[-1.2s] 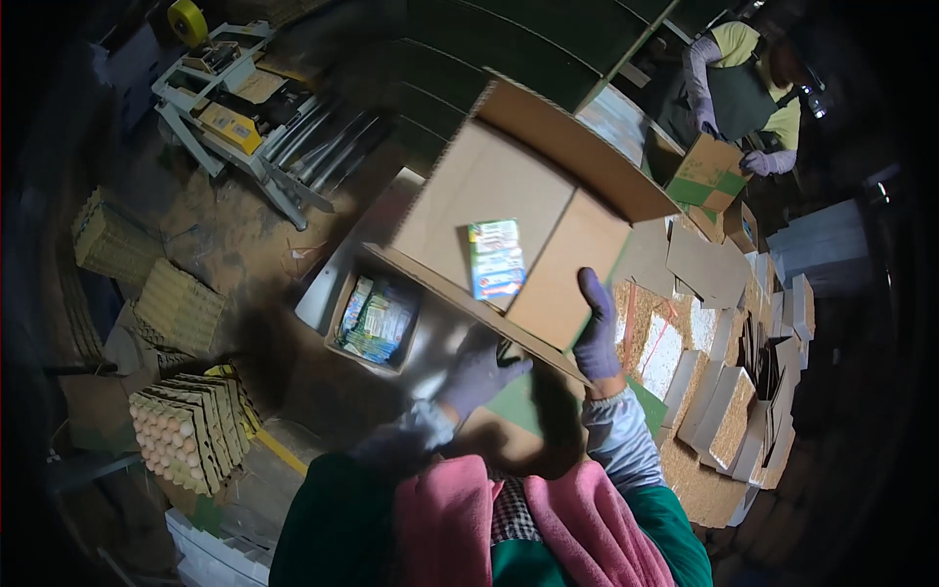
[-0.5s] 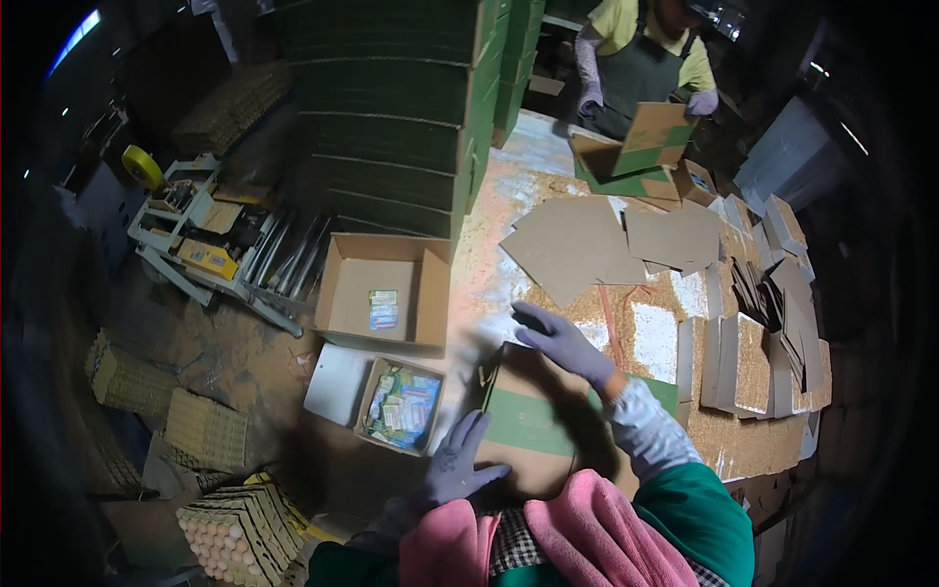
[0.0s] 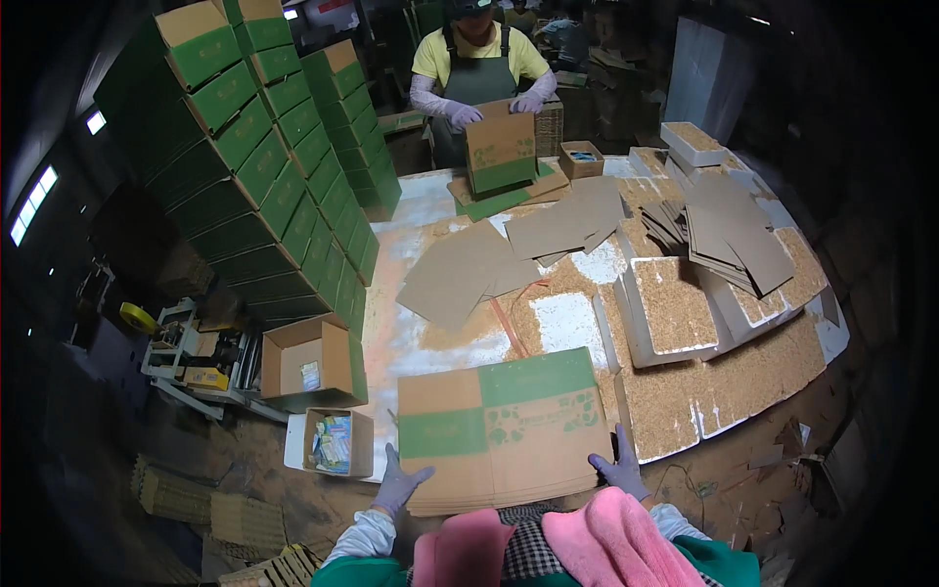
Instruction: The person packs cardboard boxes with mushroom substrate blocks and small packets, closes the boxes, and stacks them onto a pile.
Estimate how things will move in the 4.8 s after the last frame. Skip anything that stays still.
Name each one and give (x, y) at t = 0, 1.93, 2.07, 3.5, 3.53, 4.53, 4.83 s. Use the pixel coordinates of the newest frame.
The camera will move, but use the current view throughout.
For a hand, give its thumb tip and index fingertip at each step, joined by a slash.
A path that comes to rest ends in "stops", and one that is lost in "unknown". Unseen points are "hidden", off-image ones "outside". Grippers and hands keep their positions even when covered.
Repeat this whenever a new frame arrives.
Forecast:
green and brown cardboard box: (502, 430) (479, 401) (475, 413) (543, 410) (544, 407) stops
white foam tray with tan filling: (671, 308) (671, 308) (671, 308) (544, 402) stops
brown cardboard sheet: (729, 227) (729, 227) (729, 227) (729, 227) (729, 227) (647, 260) (573, 268)
left hand: (434, 476)/(392, 447) (401, 439)/(408, 429) (384, 420)/(383, 398) (465, 384)/(463, 363) (465, 386)/(460, 362) (358, 451)/(342, 452) (346, 446)/(334, 448)
right hand: (585, 471)/(614, 435) (405, 464)/(420, 441) (395, 481)/(410, 450) (595, 382)/(608, 364) (599, 386)/(609, 372) (698, 323)/(698, 307) (634, 340)/(635, 316)

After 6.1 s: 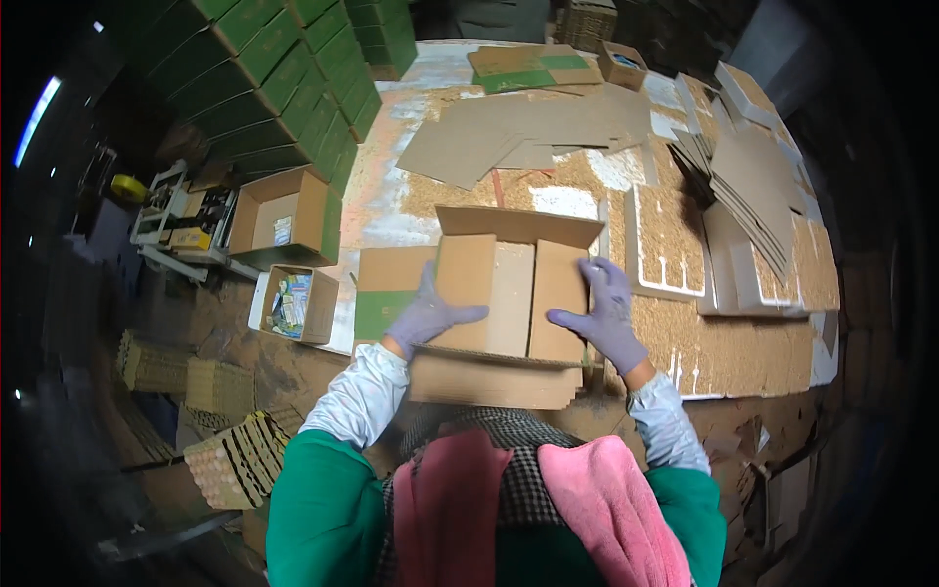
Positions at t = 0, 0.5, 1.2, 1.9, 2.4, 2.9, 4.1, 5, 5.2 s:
green and brown cardboard box: (511, 293) (458, 203) (295, 208) (280, 202) stops
green and brown cardboard box: (396, 301) (396, 301) (396, 301) (498, 301) (488, 279) (496, 304) (452, 319) (508, 319) (504, 304)
white foam tray with tan filling: (665, 239) (665, 239) (665, 239) (665, 239) (665, 239) (665, 239) (662, 240) (507, 293) (493, 301)
brown cardboard sheet: (511, 293) (446, 214) (279, 213) (264, 198) stops
left hand: (485, 306)/(460, 254) (283, 220)/(286, 208) (250, 271)/(252, 271) (351, 359)/(341, 319) (461, 310)/(474, 241) (477, 288)/(483, 254) (363, 281)/(352, 251) (426, 246)/(425, 220) (411, 253)/(409, 225)
right hand: (556, 317)/(575, 271) (501, 261)/(522, 223) (321, 213)/(343, 184) (551, 388)/(596, 328) (504, 257)/(572, 207) (565, 278)/(584, 251) (672, 278)/(666, 281) (594, 287)/(616, 264) (555, 300)/(582, 278)

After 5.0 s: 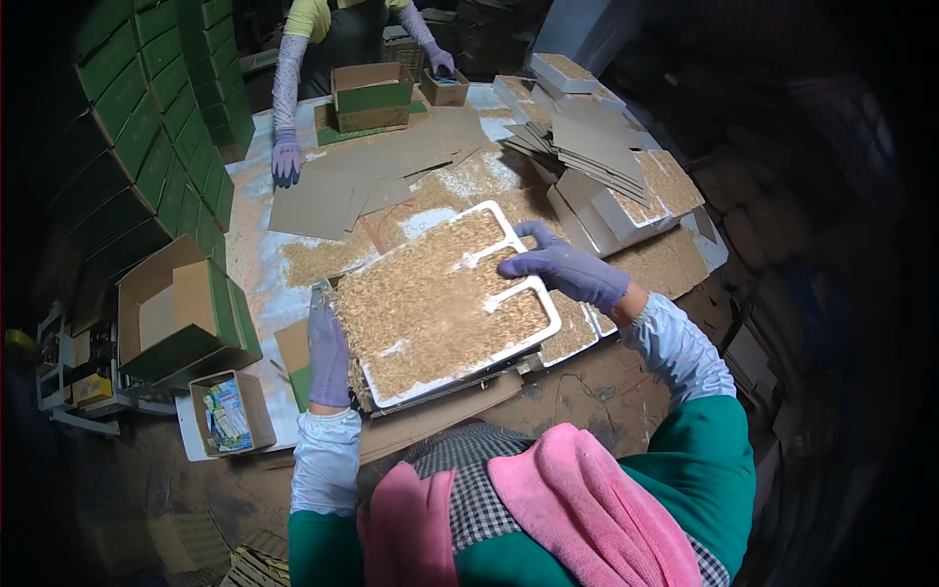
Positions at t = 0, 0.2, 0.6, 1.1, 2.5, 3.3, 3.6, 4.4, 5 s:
green and brown cardboard box: (425, 345) (416, 333) (398, 343) (440, 332) (409, 332) (209, 264) (162, 301) (153, 292) (153, 292)
green and brown cardboard box: (425, 418) (425, 418) (425, 418) (425, 418) (425, 418) (425, 418) (425, 418) (414, 338) (413, 321)
white foam tray with tan filling: (440, 304) (423, 322) (413, 333) (413, 333) hidden hidden hidden hidden hidden
brown cardboard sheet: (599, 142) (599, 142) (584, 140) (604, 130) (411, 329) (181, 280) (143, 306) (135, 292) (135, 292)
left hand: (333, 305)/(322, 282) (323, 317)/(309, 291) (321, 326)/(303, 305) (243, 422)/(227, 431) (386, 349)/(335, 323) (160, 374)/(156, 357) (166, 370)/(162, 368) (342, 449)/(302, 411) (372, 309)/(351, 219)
right hand: (507, 268)/(510, 247) (473, 298)/(483, 273) (559, 156)/(575, 135) (621, 159)/(619, 147) (463, 334)/(450, 292) (250, 263)/(266, 217) (188, 280)/(210, 264) (504, 380)/(521, 325) (409, 278)/(451, 213)

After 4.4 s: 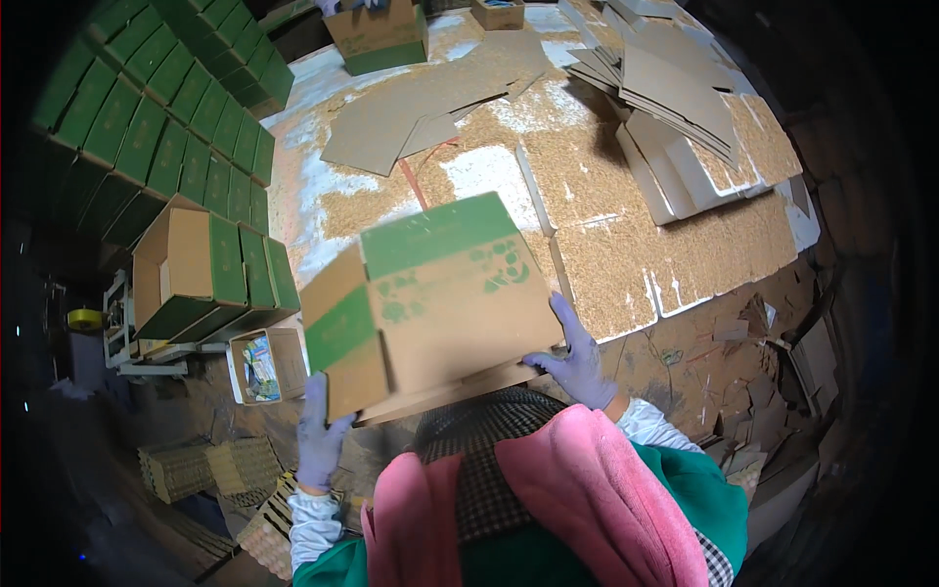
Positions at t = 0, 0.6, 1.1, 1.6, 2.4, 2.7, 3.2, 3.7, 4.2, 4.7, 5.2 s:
green and brown cardboard box: (433, 308) (417, 305) (417, 317) (379, 329) (386, 330) (397, 336) (407, 334) (397, 310) (442, 291) (437, 300) (437, 300)
white foam tray with tan filling: (605, 279) (605, 279) (605, 279) (605, 279) (605, 279) (603, 284) (616, 273) (446, 340) (443, 294) stops
brown cardboard sheet: (678, 88) (678, 88) (678, 88) (678, 88) (678, 88) (678, 88) (678, 88) (678, 88) (678, 88) (674, 76) (533, 106)
left hand: (351, 417)/(317, 378) (377, 283)/(334, 196) (433, 307)/(440, 262) (318, 327)/(307, 300) (310, 353)/(279, 323) (304, 349)/(277, 320) (308, 344)/(280, 312) (349, 267)/(333, 238) (337, 282)/(322, 252) (287, 357)/(287, 353) (282, 368)/(278, 370)
right hand: (531, 361)/(558, 301) (417, 249)/(474, 168) (490, 251)/(488, 200) (367, 384)/(370, 338) (608, 303)/(608, 317) (602, 295)/(597, 307) (613, 285)/(613, 285) (592, 263)/(618, 217) (509, 258)/(518, 240) (695, 124)/(702, 109) (628, 182)/(616, 150)

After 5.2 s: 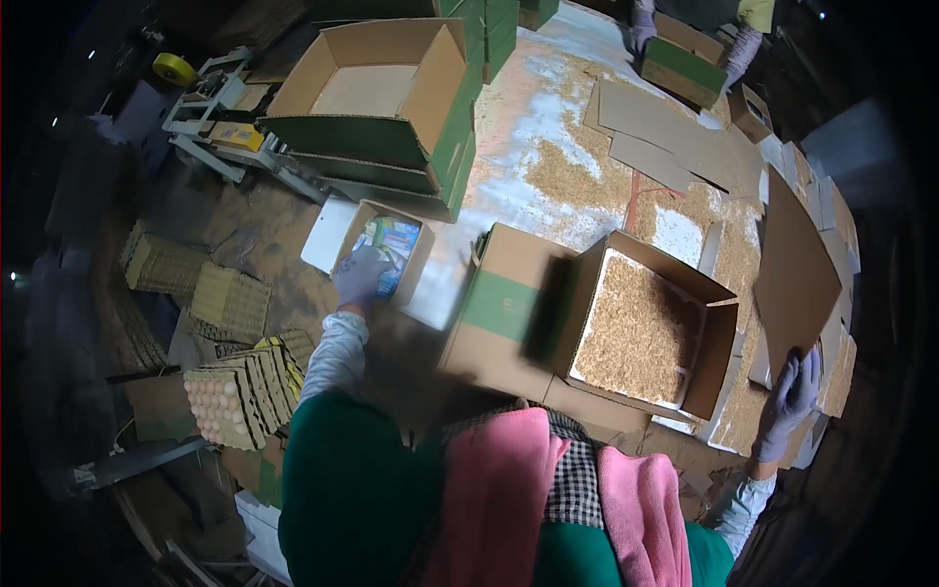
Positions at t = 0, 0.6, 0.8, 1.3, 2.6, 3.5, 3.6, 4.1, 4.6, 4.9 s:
green and brown cardboard box: (648, 330) (648, 330) (648, 330) (632, 331) (353, 69) (376, 65) stops
green and brown cardboard box: (506, 316) (506, 316) (506, 316) (506, 316) (506, 316) (665, 309) (654, 307) (607, 321) (597, 275) (559, 304)
brown cardboard sheet: (795, 271) (659, 313) (635, 344) (605, 321) (324, 65) (366, 46) stops
left hand: (386, 263)/(375, 260) (585, 327)/(597, 316) (582, 336)/(588, 308) (559, 316)/(557, 265) (299, 155)/(279, 139) (599, 335)/(589, 268) (618, 340)/(615, 269) (588, 351)/(612, 327) (491, 273)/(492, 229) (488, 267)/(475, 209)
right hand: (796, 360)/(805, 337) (637, 381)/(638, 356) (611, 402)/(611, 375) (659, 372)/(671, 336) (396, 88)/(457, 80) (727, 300)/(744, 268) (716, 281)/(742, 260) (724, 414)/(749, 388) (695, 376)/(694, 319) (475, 384)/(491, 323)

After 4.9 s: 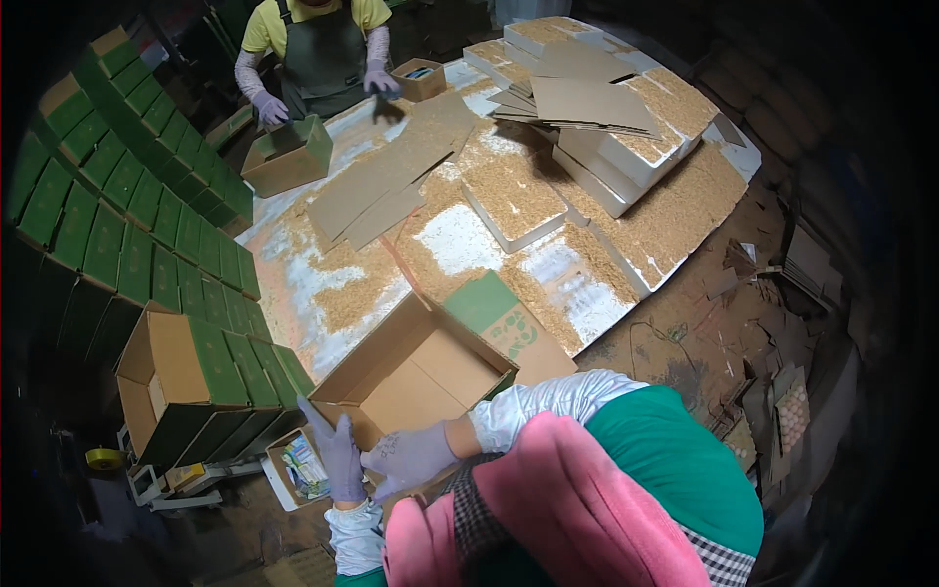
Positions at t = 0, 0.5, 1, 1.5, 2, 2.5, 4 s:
green and brown cardboard box: (411, 384) (407, 414) (418, 388) (464, 366) (440, 341) stops
white foam tray with tan filling: (514, 203) (508, 210) (510, 218) (472, 315) (437, 345) (446, 357) hidden
brown cardboard sheet: (591, 103) (591, 103) (591, 103) (591, 103) (591, 103) (578, 93) (440, 348)
left hand: (341, 419)/(302, 396) (331, 454)/(297, 435) (347, 427)/(310, 408) (381, 357)/(357, 331) (360, 374)/(333, 350) (326, 459)/(326, 453) (425, 397)/(412, 374)
right hand: (388, 494)/(367, 451) (525, 245)/(529, 247) (548, 223)/(542, 219) (503, 260)/(509, 228) (486, 303)/(474, 287) (593, 129)/(599, 121) (479, 362)/(459, 325)

